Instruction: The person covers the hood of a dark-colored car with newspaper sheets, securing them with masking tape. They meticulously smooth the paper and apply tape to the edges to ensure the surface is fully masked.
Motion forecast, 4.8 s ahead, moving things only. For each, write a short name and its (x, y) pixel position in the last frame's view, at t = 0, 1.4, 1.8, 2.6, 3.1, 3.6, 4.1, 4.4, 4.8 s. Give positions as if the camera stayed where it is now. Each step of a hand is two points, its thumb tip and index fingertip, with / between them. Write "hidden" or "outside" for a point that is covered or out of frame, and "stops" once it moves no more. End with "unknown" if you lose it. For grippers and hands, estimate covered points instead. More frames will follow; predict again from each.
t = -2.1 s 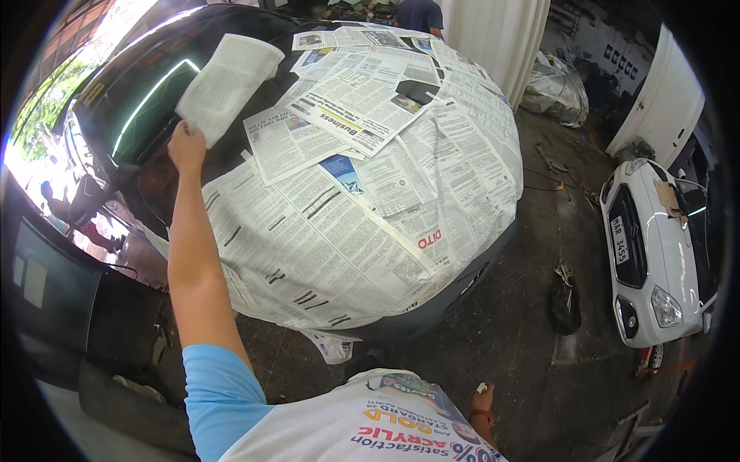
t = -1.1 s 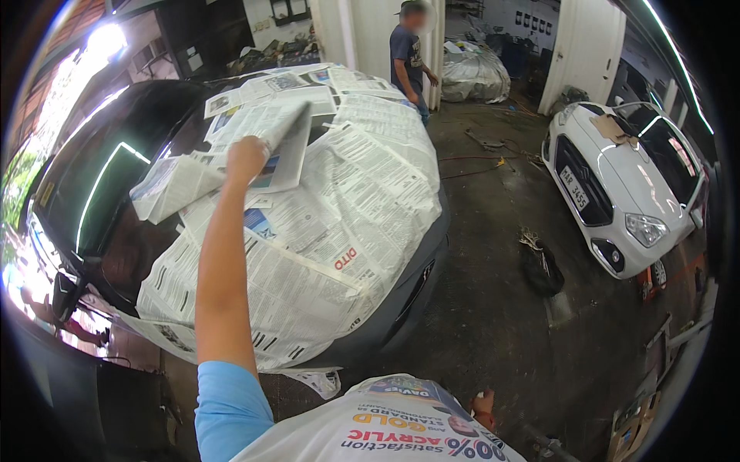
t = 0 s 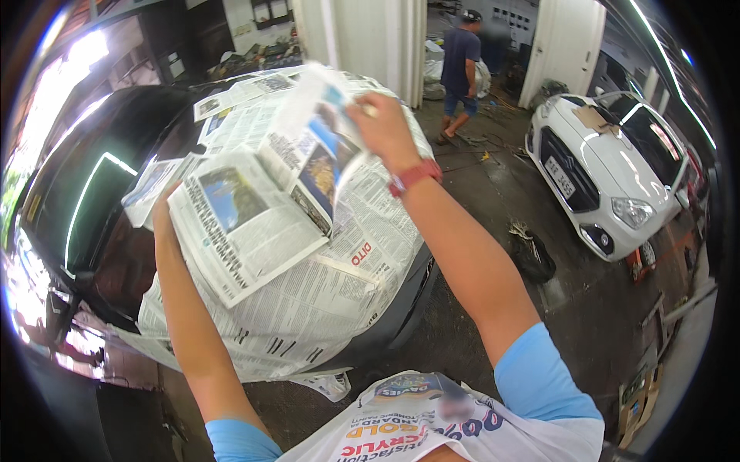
Business newspaper spread with stock tables: (272, 196) (286, 141) (333, 181) (316, 109) (480, 132) (494, 234) (473, 274) (479, 257) (522, 266)
newspaper sheet with many color photos: hidden (240, 228) (218, 197) (171, 190) stops
black-and-white text newspaper page: hidden (251, 156) (290, 228) (291, 118) (318, 80) (321, 169) (217, 173) (263, 180) (263, 180)
newspaper page with dark car advertisement: hidden hidden hidden hidden hidden hidden (393, 260) (418, 259) (419, 254)
left hand: (173, 187)/(181, 182) (187, 177)/(195, 175) (162, 190)/(167, 190) (339, 155)/(286, 98) (256, 68)/(210, 60) (248, 77)/(241, 66) (136, 187)/(132, 194) (315, 192)/(288, 167) (379, 225)/(375, 189)
right hand: (347, 108)/(354, 105) (323, 51)/(328, 63) (420, 138)/(414, 149) (305, 87)/(313, 75) (529, 76)/(504, 54) (538, 145)/(526, 136) (512, 206)/(503, 201) (489, 185)/(480, 182) (568, 189)/(556, 185)

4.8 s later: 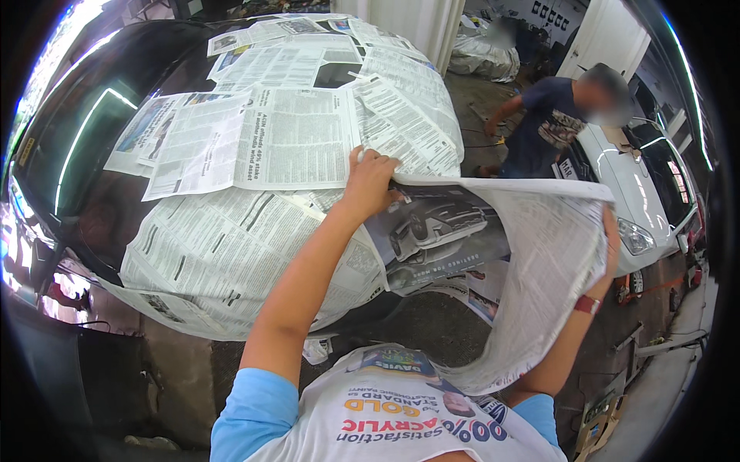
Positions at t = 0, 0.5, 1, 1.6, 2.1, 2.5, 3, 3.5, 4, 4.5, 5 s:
roll of masking tape: hidden hidden hidden hidden (605, 361) (600, 322) (585, 304) (571, 237) (574, 259) (571, 278) (554, 307)
Business newspaper spread with stock tables: (543, 271) (583, 258) (555, 306) (544, 334) (548, 352) (567, 348) (558, 284) (546, 265) (557, 306) (573, 340) (546, 383)
newspaper page with dark car advertisement: (445, 237) (456, 195) (232, 92) (195, 111) stops
left hand: (399, 193)/(402, 154) (366, 109)/(376, 92) (178, 137)/(154, 143) (253, 138)/(231, 109) (518, 339)/(526, 320) (544, 338)/(554, 314) (563, 259)/(561, 253) (567, 267)/(565, 236) (568, 338)/(570, 329) (580, 372)/(577, 375) (536, 428)/(532, 432)
right hand: (604, 207)/(592, 200) (660, 287)/(652, 274) (631, 345)/(629, 337) (615, 318)/(617, 312) (581, 387)/(583, 374) (582, 337)/(585, 333) (569, 320)/(575, 305) (571, 259)/(570, 253) (574, 276)/(572, 274) (572, 304)/(567, 296) (547, 330)/(547, 324)

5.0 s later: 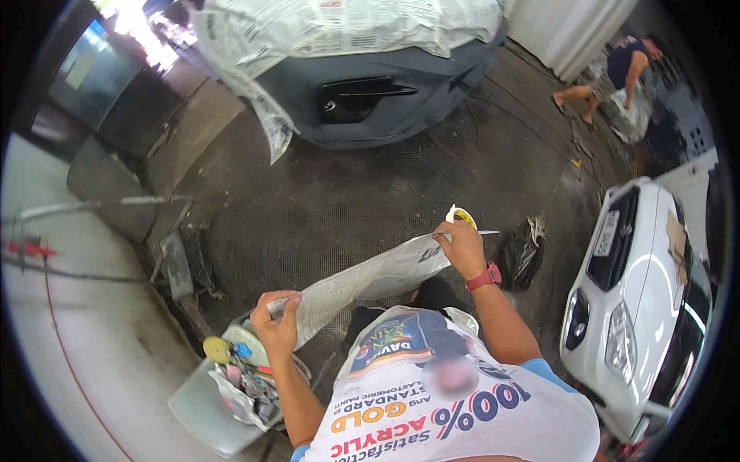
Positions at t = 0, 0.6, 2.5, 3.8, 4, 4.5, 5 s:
roll of masking tape: (461, 219) (452, 237) hidden (388, 232) (415, 229) (450, 185) (474, 190)
Business newspaper spread with stock tables: (370, 277) (365, 238) (362, 268) (348, 200) (366, 196) (332, 194) (374, 195)
left hand: (296, 296)/(291, 296) (316, 227)/(313, 222) (314, 238)/(319, 235) (376, 218)/(380, 210) (362, 210)/(370, 204) (271, 147)/(284, 140) (317, 116)/(324, 93)
right hand: (435, 238)/(440, 234) (429, 238)/(431, 236) (386, 309)/(384, 305) (384, 244)/(403, 216) (402, 237)/(420, 214) (415, 200)/(423, 196) (443, 193)/(444, 194)

